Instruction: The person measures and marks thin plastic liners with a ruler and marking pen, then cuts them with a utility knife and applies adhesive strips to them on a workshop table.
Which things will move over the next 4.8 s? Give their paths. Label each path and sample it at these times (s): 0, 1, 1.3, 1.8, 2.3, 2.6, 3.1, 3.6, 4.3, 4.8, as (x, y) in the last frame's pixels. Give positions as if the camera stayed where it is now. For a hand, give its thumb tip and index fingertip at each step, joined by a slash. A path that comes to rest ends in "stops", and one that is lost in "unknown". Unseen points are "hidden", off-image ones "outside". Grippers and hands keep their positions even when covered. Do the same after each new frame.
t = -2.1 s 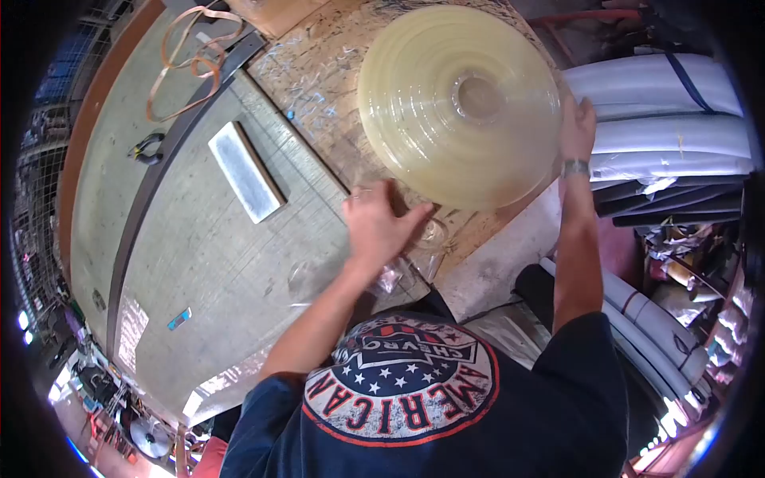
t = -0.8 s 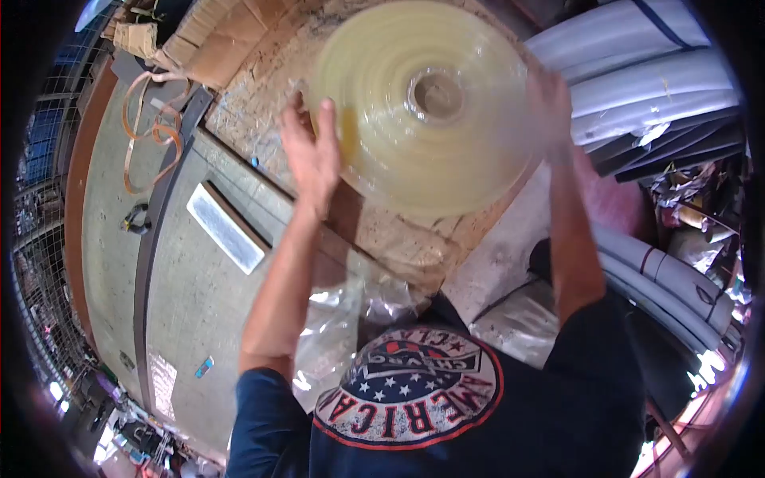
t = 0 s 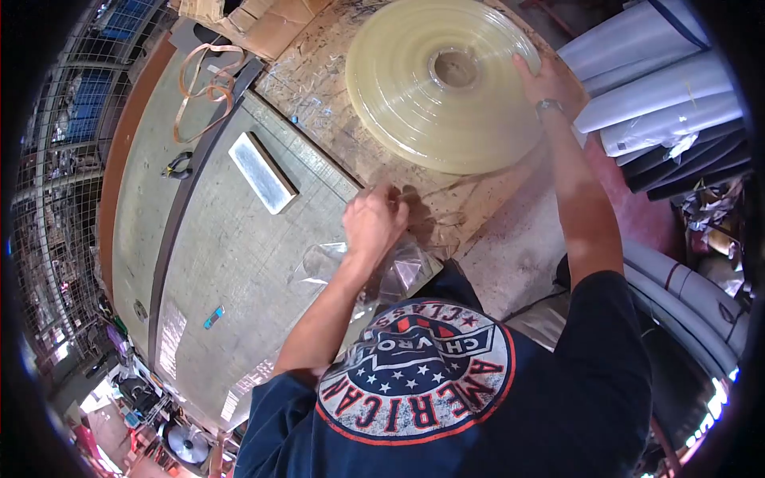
large roll of clear plastic film: (445, 86) (450, 90) (443, 88) (448, 87) (444, 88) (447, 91) (450, 88) (449, 85) (448, 85) (465, 71)
clear plastic strip: (269, 364) (335, 268) (335, 268) (267, 359) (251, 372) (251, 372) (255, 360) (301, 338) (341, 314) (287, 352)
left hand: (403, 203)/(390, 199) (374, 42)/(356, 35) (363, 82)/(356, 67) (324, 271)/(323, 264) (378, 101)/(343, 107) (378, 63)/(345, 64) (374, 191)/(370, 182) (321, 276)/(311, 264) (386, 62)/(346, 64) (264, 330)/(253, 326)
right hand: (512, 56)/(535, 57) (521, 101)/(533, 99) (537, 105)/(553, 101) (539, 61)/(558, 61) (501, 36)/(521, 25) (518, 63)/(535, 54) (524, 83)/(544, 87) (523, 85)/(546, 86) (523, 77)/(541, 71) (526, 76)/(545, 80)

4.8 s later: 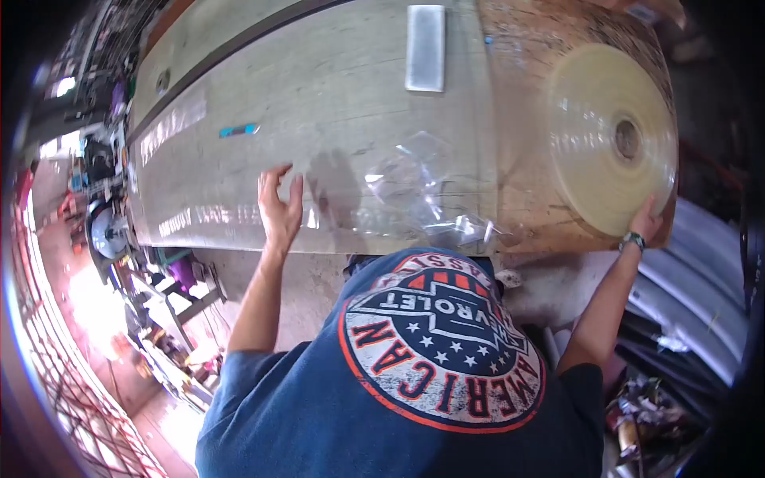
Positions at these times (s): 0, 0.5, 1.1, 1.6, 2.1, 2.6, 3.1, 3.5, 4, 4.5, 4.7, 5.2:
clear plastic strip: (305, 217) (235, 224) (233, 216) (228, 219) (220, 230) (177, 227) (177, 227) (167, 227) (175, 222) (167, 229) (166, 225) (161, 220)
left hand: (298, 179)/(290, 167) (309, 232)/(294, 217) (268, 228)/(258, 214) (264, 227)/(255, 214) (223, 246)/(211, 237) (185, 255)/(187, 259) (170, 259)/(169, 259) (155, 237)/(147, 228) (154, 235)/(152, 233) (148, 232)/(149, 225) (147, 231)/(145, 226) (144, 224)/(139, 222)
right hand: (651, 192)/(655, 206) (511, 191)/(550, 166) (417, 258)/(473, 257) (450, 163)/(485, 149) (442, 173)/(493, 163) (226, 228)/(228, 207) (166, 231)/(162, 214) (162, 240)/(159, 227) (159, 237)/(153, 223) (154, 234)/(156, 231) (158, 229)/(160, 227) (158, 225)/(161, 222)

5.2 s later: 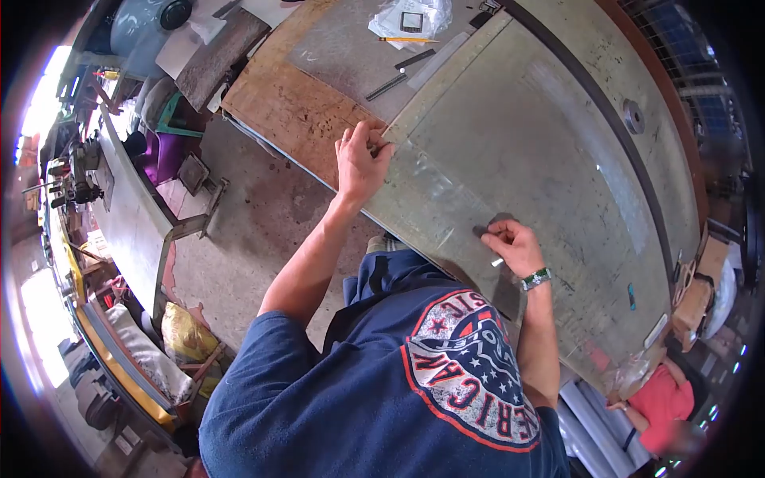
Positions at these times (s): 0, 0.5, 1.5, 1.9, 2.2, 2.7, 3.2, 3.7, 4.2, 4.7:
clear plastic strip: (454, 203) (473, 201) (472, 191) (481, 225) (507, 237) (529, 265) (532, 265) (529, 261) (524, 257) (478, 223)
left hand: (389, 146)/(380, 126) (405, 132)/(393, 113) (401, 128)/(392, 119) (391, 121)/(382, 111) (382, 115)/(373, 109) stops
right hand: (486, 238)/(491, 236) (518, 244)/(520, 245) (519, 237)/(520, 237) (539, 263)/(540, 264) (577, 308)/(577, 307) (602, 336)/(602, 337) (599, 336)/(598, 338) (599, 336)/(598, 340) (592, 331)/(593, 335) (596, 335)/(606, 328)

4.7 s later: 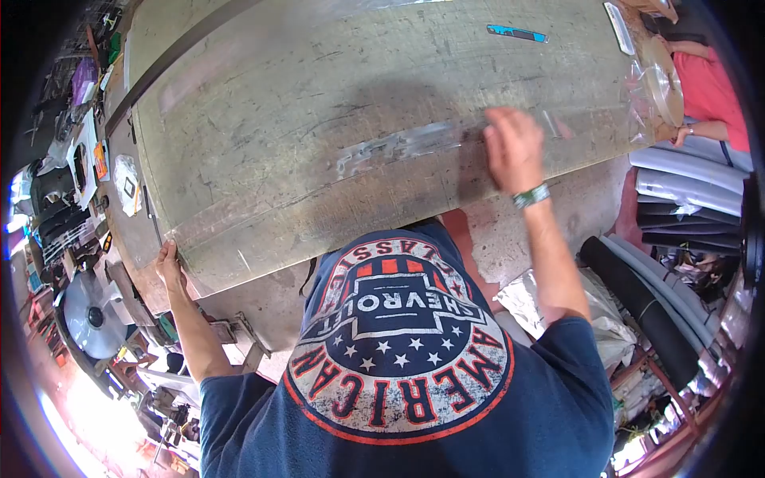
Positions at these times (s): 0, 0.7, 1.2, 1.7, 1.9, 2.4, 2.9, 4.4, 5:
clear plastic strip: (329, 170) (323, 167) (335, 167) (344, 159) (356, 153) (353, 161) (352, 162) (344, 165) (346, 165)
blue utility knife: (518, 33) (518, 33) (518, 33) (518, 33) (518, 33) (509, 34) (565, 46) (455, 159) (452, 156)
left hand: (173, 241)/(172, 240) (171, 238)/(172, 238) (222, 176)/(206, 167) (416, 135)/(445, 127) (414, 135)/(445, 128) stops
right hand: (490, 133)/(490, 112) (453, 161)/(443, 137) (454, 165)/(447, 140) (454, 163)/(451, 138) (459, 164)/(455, 138) (532, 43)/(527, 31) (543, 34)/(535, 44) (440, 143)/(437, 136) (434, 144)/(437, 143)

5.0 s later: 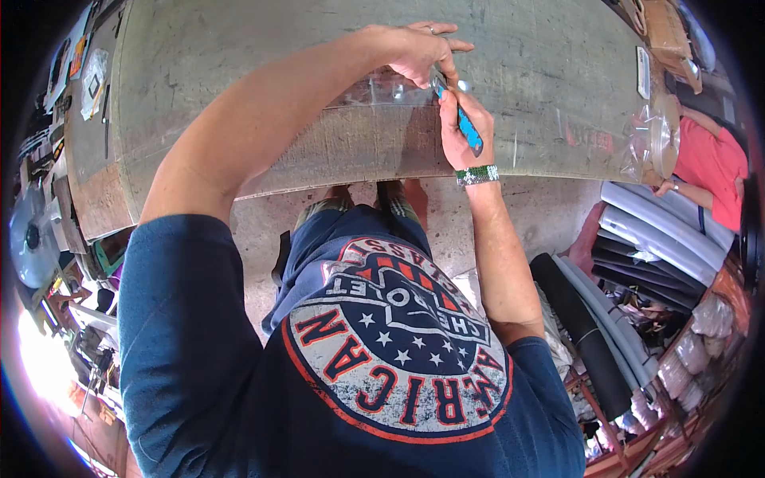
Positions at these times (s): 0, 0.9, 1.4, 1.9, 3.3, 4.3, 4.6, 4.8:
clear plastic strip: (335, 96) (273, 97) (239, 106) (252, 71) outside outside stops
clear plastic strip: hidden (562, 112) (551, 94) (551, 94) hidden (549, 106) (539, 110) (548, 122)
blue utility knife: (459, 116) (481, 70) (490, 74) (490, 74) (490, 74) (444, 54) (390, 24) (385, 26)
left hand: (416, 84)/(451, 86) (395, 95)/(391, 70) (394, 62)/(388, 47) outside outside/(140, 1) (443, 59)/(444, 44) (442, 54)/(437, 32) (517, 114)/(521, 92)
right hand: (446, 96)/(447, 97) (487, 81)/(495, 65) (408, 48)/(404, 44) outside outside (556, 122)/(561, 100) (552, 134)/(556, 110) (542, 146)/(549, 120)

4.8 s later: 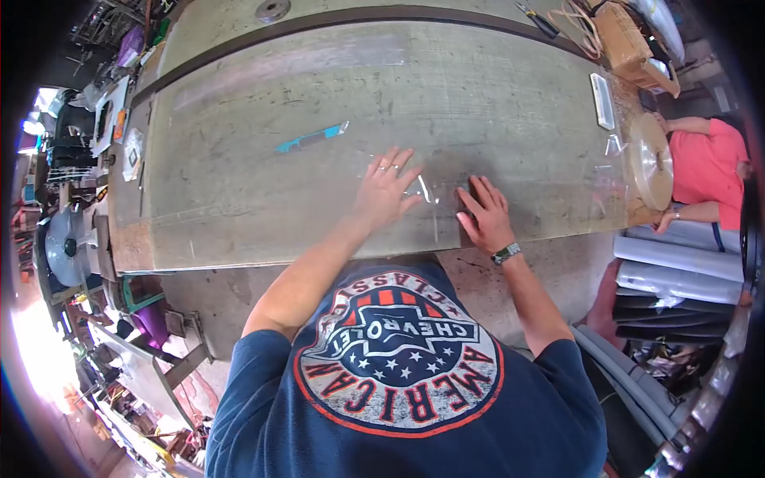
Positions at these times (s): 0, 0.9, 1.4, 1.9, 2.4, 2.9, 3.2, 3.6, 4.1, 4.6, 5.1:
clear plastic strip: (460, 191) (294, 216) (210, 239) (203, 229) (203, 228) (203, 226) (227, 224) (250, 229) (263, 217) stops
left hand: (418, 192)/(417, 171) (226, 235)/(224, 228) (160, 242)/(161, 240) (153, 233)/(149, 234) (153, 232)/(149, 234) (153, 232)/(148, 233) (155, 230)/(153, 230) (156, 230)/(152, 231) (155, 230)/(152, 230) (153, 229)/(151, 230) (324, 208)/(341, 193)
right hand: (462, 216)/(463, 189) (331, 214)/(334, 212) (267, 230)/(271, 228) (270, 220)/(274, 220) (275, 215)/(280, 215) (271, 217)/(278, 215) (298, 221)/(308, 216) (368, 218)/(377, 218) (373, 209)/(388, 209) (375, 207)/(395, 206) (376, 210)/(396, 200)

